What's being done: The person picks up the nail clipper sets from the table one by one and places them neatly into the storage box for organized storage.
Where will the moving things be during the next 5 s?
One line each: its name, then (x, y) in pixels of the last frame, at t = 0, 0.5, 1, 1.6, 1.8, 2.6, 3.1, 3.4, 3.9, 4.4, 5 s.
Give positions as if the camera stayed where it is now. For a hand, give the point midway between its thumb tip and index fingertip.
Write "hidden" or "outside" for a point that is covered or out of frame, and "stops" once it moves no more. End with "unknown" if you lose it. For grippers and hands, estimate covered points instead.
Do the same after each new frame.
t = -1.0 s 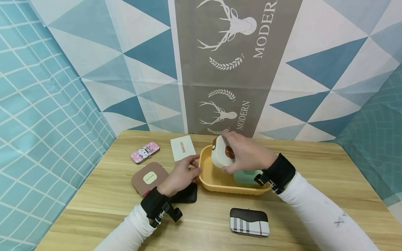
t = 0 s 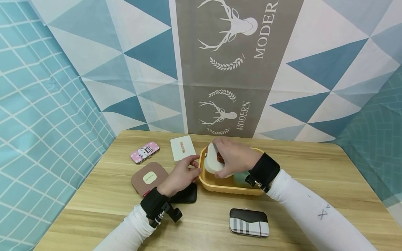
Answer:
white square case with brown label: (215, 158) (213, 161) (211, 164) (211, 166) (211, 166) (210, 167) (211, 168) (210, 168) (211, 169) (211, 169) (214, 169)
right hand: (211, 160) (209, 163) (208, 167) (207, 168) (207, 168) (207, 169) (207, 170) stops

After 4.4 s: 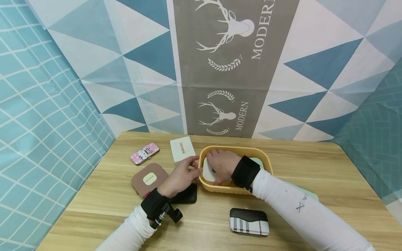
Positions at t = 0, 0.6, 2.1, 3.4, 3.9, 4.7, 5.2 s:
right hand: (207, 172) (208, 172) (232, 150) (265, 153) (278, 160) (287, 183) (288, 192)

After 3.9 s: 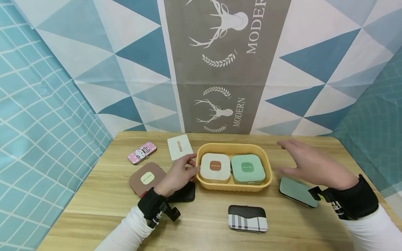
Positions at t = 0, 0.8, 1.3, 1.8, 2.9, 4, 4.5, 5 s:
flat mint green rectangular case: (298, 192) (298, 192) (298, 192) (293, 185) (291, 185) (295, 181) (295, 173) (292, 166)
right hand: (275, 157) (285, 180) (286, 188) (288, 192) (288, 192) (292, 186) (293, 177) (290, 170)

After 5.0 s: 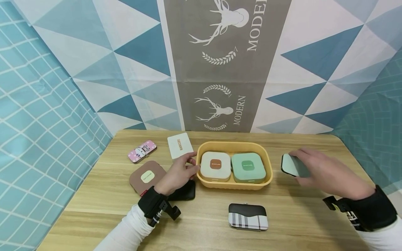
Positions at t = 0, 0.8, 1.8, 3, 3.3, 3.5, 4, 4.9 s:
flat mint green rectangular case: (295, 166) (286, 158) (269, 153) (248, 151) (245, 152) (244, 152) (241, 154) (240, 155)
right hand: (291, 168) (282, 161) (264, 155) (244, 153) (241, 154) (239, 155) (237, 156) (238, 160)

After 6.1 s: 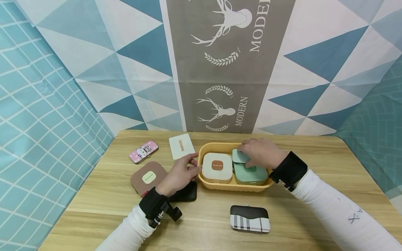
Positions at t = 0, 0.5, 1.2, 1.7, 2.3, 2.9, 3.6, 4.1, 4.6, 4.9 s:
black and white plaid case: (250, 219) (250, 219) (250, 219) (250, 219) (250, 219) (250, 219) (250, 219) (242, 219) stops
right hand: (241, 162) (241, 161) (244, 161) (246, 165) (245, 177) (244, 191) (238, 216) (236, 221) stops

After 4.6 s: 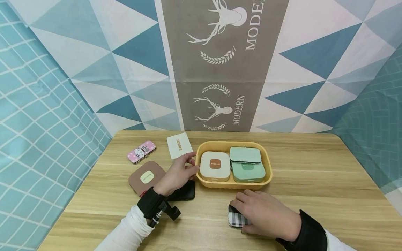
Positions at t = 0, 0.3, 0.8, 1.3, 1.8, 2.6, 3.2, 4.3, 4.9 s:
black and white plaid case: (239, 217) (239, 217) (239, 218) (238, 220) (239, 220) (240, 207) (240, 192) (242, 172) (242, 168)
right hand: (234, 221) (234, 221) (232, 225) (232, 227) (232, 227) (232, 212) (232, 196) (234, 175) (233, 171)

